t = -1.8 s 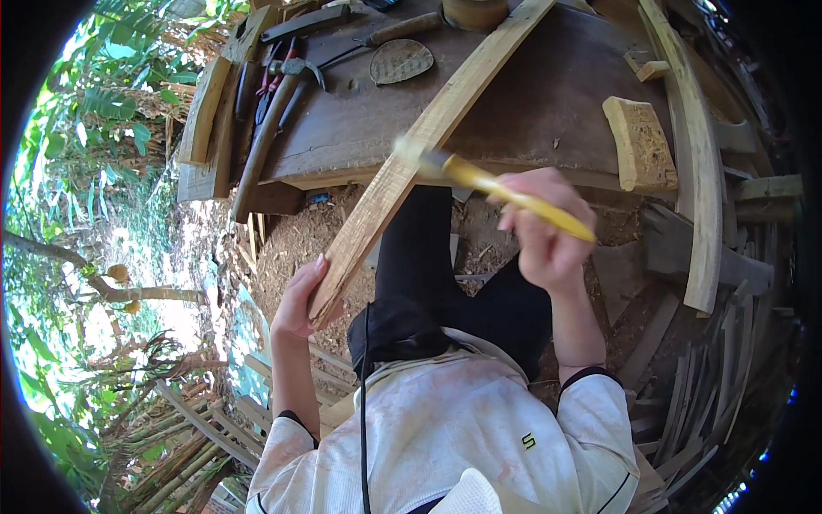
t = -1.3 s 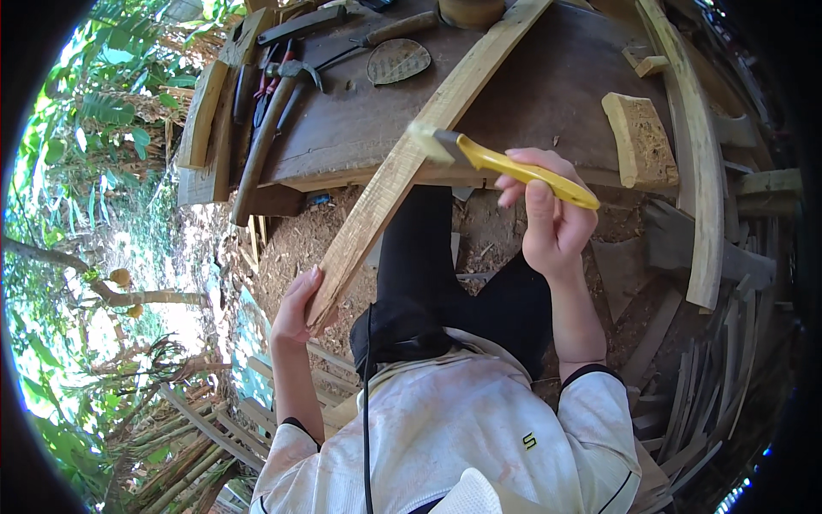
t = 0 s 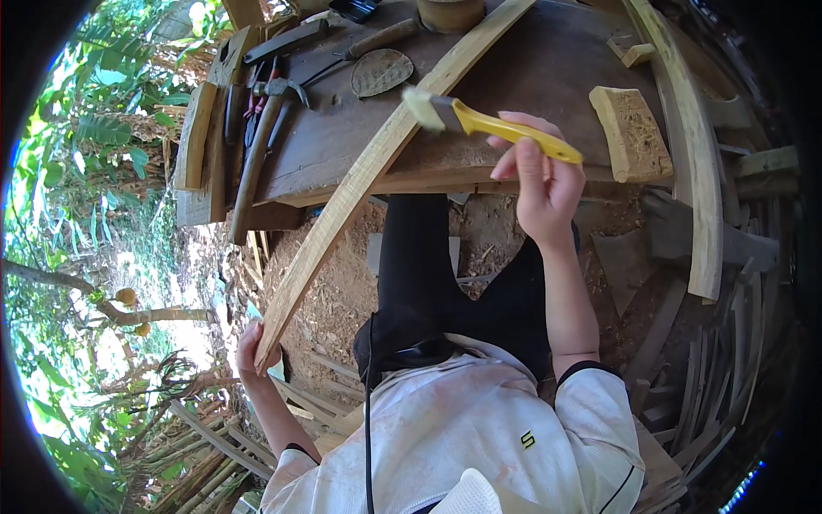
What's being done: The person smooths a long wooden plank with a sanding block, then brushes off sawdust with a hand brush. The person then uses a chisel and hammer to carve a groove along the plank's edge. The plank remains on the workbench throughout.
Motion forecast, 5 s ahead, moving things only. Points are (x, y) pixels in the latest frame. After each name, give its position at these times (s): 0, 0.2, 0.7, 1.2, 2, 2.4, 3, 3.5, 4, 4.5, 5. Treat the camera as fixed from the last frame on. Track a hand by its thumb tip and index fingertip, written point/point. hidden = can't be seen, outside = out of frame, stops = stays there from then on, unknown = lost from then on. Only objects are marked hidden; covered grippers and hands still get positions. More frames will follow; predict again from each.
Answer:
long wooden plank: (378, 157) (378, 155) (357, 170) (348, 181) (342, 188) (338, 191) (347, 184) (376, 166) (402, 136) (413, 122) (424, 115)
yellow-handled brush: (478, 123) (479, 149) (488, 142) (490, 100) (527, 67) (531, 58) (463, 116) (512, 84) (376, 197) (343, 269) (572, 75)
left hand: (250, 317)/(267, 327) (246, 325)/(258, 334) (230, 336)/(245, 336) (222, 344)/(238, 341) (229, 342)/(240, 349) (227, 341)/(239, 345) (229, 341)/(238, 341) (243, 315)/(246, 320) (267, 295)/(275, 316) (309, 283)/(275, 246) (307, 287)/(283, 235)
right hand: (507, 145)/(486, 141) (510, 144)/(493, 140) (520, 113)/(499, 109) (532, 78)/(509, 75) (568, 43)/(544, 41) (555, 47)/(540, 44) (474, 125)/(469, 113) (489, 119)/(487, 104) (388, 198)/(383, 192) (366, 285)/(359, 279) (573, 94)/(573, 74)

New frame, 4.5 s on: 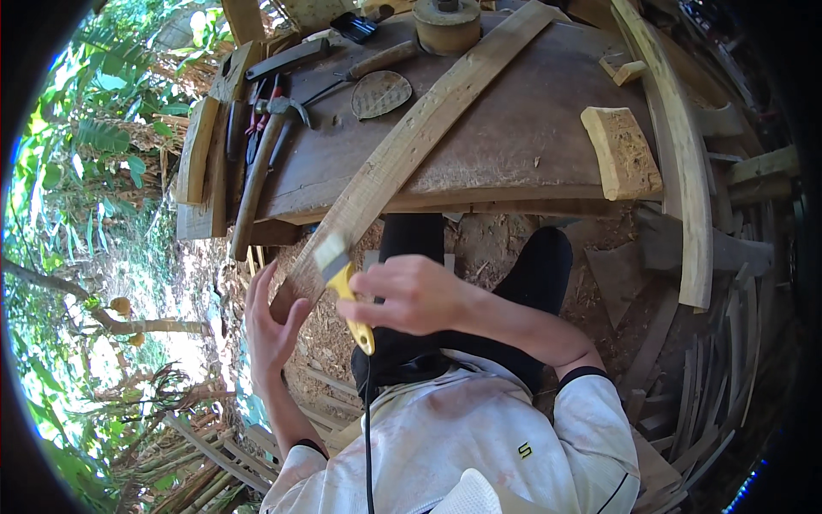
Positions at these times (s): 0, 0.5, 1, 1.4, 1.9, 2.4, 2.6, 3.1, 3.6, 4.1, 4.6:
long wooden plank: (410, 143) (425, 135) (419, 129) (428, 122) (438, 120) (389, 176) stops
yellow-handled brush: (343, 287) (564, 96) (550, 97) (561, 92) (553, 107) stops
claw hammer: (259, 168) (259, 168) (259, 168) (259, 168) (259, 168) (259, 168) (259, 168) (259, 168) (259, 168) (259, 168) (261, 127)
left hand: (308, 300)/(274, 262) (305, 303)/(282, 252) (321, 276)/(297, 230) (328, 270)/(307, 224) (326, 250)/(297, 204) (313, 103)/(312, 87) (320, 79)/(325, 68) (335, 74)/(336, 68) (358, 81)/(349, 65) (398, 108)/(378, 75) (302, 136)/(277, 122)
right hand: (365, 302)/(358, 297) (565, 115)/(565, 95) (551, 124)/(568, 97) (555, 122)/(578, 100) (550, 123)/(564, 105) (547, 120)/(557, 105) stops

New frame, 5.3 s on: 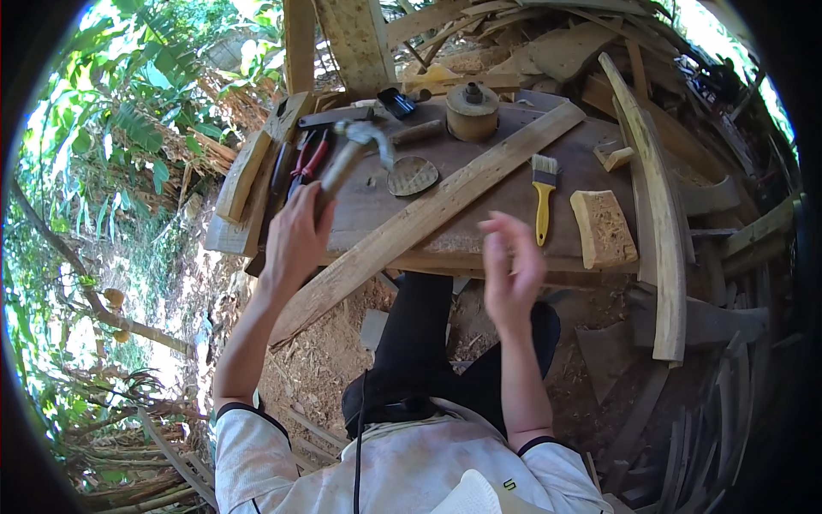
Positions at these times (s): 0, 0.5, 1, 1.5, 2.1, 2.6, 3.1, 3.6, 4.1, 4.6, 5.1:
long wooden plank: (410, 226) (410, 226) (410, 226) (410, 226) (410, 226) (421, 197) (422, 182) (415, 189) stops
claw hammer: (330, 182) (551, 305) (552, 366) (543, 358) (538, 357) (535, 354) (535, 354) (531, 351) (521, 346) (513, 360) (515, 363)
wooden-handled chisel: (398, 137) (398, 137) (390, 140) (377, 201) (294, 157) (361, 228) (365, 210) (504, 206) (502, 203) (506, 185) (513, 182)
round sanding disc: (412, 176) (412, 176) (412, 176) (421, 171) (307, 133) (315, 145) stops
left hand: (337, 205)/(323, 193) (457, 223)/(450, 196) (416, 139)/(416, 118) (417, 210)/(408, 190) (328, 161)/(321, 150) (405, 225)/(391, 204) (416, 213)/(399, 195) (526, 240)/(521, 228) (542, 241)/(521, 226) (553, 208)/(525, 200) (556, 209)/(531, 201)
right hand: (490, 236)/(491, 218) (573, 290)/(562, 281) (558, 349)/(551, 346) (547, 343)/(540, 341) (539, 340)/(532, 340) (530, 341)/(522, 342) (528, 340)/(520, 340) (527, 344)/(518, 344) (519, 340)/(516, 325) (508, 355)/(512, 343) (516, 360)/(510, 352)

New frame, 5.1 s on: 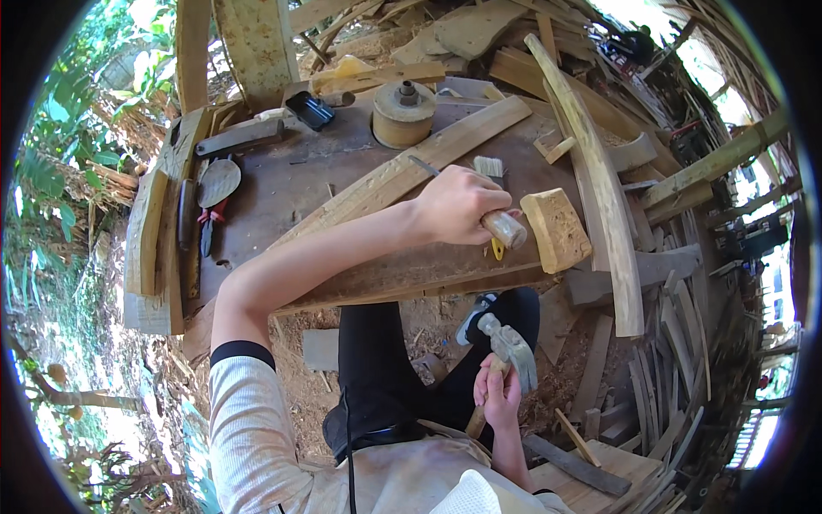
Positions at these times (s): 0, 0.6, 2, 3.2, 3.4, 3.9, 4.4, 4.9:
claw hammer: (496, 379) (505, 374) (494, 348) (482, 362) (486, 368) (491, 370) (486, 371) (479, 362)
wooden-handled chisel: (475, 206) (467, 213) (459, 227) (455, 238) (457, 240) stops
left hand: (515, 223)/(487, 216) (502, 226)/(475, 227) (482, 256)/(480, 245) (479, 268)/(470, 257) (477, 270)/(472, 258) (478, 271)/(465, 255) (468, 272)/(463, 255) (462, 276)/(463, 259)
right hand: (493, 372)/(482, 364) (513, 368)/(492, 344) (496, 356)/(490, 344) (480, 362)/(469, 359) (490, 369)/(474, 361) (503, 374)/(473, 368) (501, 377)/(468, 368) (498, 376)/(466, 356)

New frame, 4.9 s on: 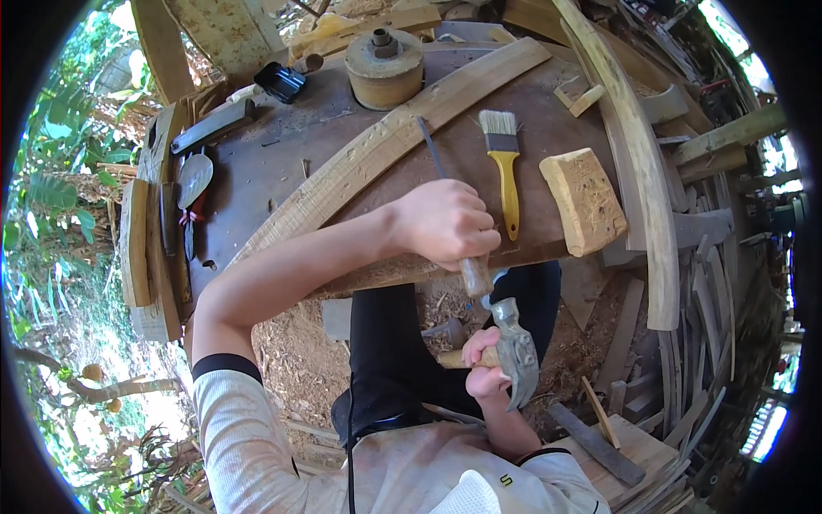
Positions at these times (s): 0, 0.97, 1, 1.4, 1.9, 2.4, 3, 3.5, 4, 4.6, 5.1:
claw hammer: (488, 356) (501, 401) (498, 396) (503, 368) (497, 372) (510, 371) (513, 378) (500, 362) (488, 356) (489, 343) (482, 352)
wooden-handled chisel: (457, 220) (455, 218) (456, 217) (451, 215) (464, 199) (468, 193) (465, 193) stops
left hand: (468, 256)/(467, 237) (480, 255)/(466, 238) (481, 255)/(466, 237) (473, 255)/(467, 237) (488, 243)/(485, 225) (492, 234)/(486, 220) (492, 235)/(485, 219) (483, 241)/(478, 220) (481, 244)/(474, 223) (470, 238)/(472, 220) (472, 237)/(469, 219)
right hand: (507, 377)/(475, 346) (521, 443)/(501, 391) (516, 425)/(492, 379) (525, 397)/(496, 347) (516, 393)/(485, 356) (518, 408)/(503, 359) (528, 446)/(512, 369) (502, 356)/(483, 351) (495, 364)/(482, 351) (504, 357)/(480, 335) (499, 347)/(471, 353)

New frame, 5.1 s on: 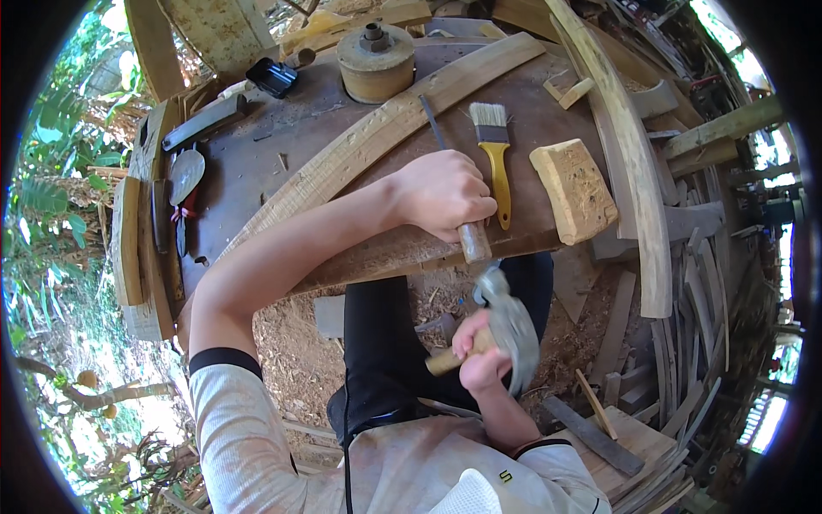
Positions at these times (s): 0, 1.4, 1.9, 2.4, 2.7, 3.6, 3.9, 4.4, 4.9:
claw hammer: (479, 343) (492, 357) (482, 341) (477, 338) (472, 327) (486, 335) (481, 343) (479, 339) (475, 329)
right hand: (496, 337)/(467, 344) (503, 375)/(481, 345) (494, 345)/(470, 331) (494, 341)/(466, 336) (482, 319)/(460, 322) (491, 334)/(472, 339) (478, 332)/(465, 333) (467, 328)/(461, 329) (478, 321)/(464, 332)

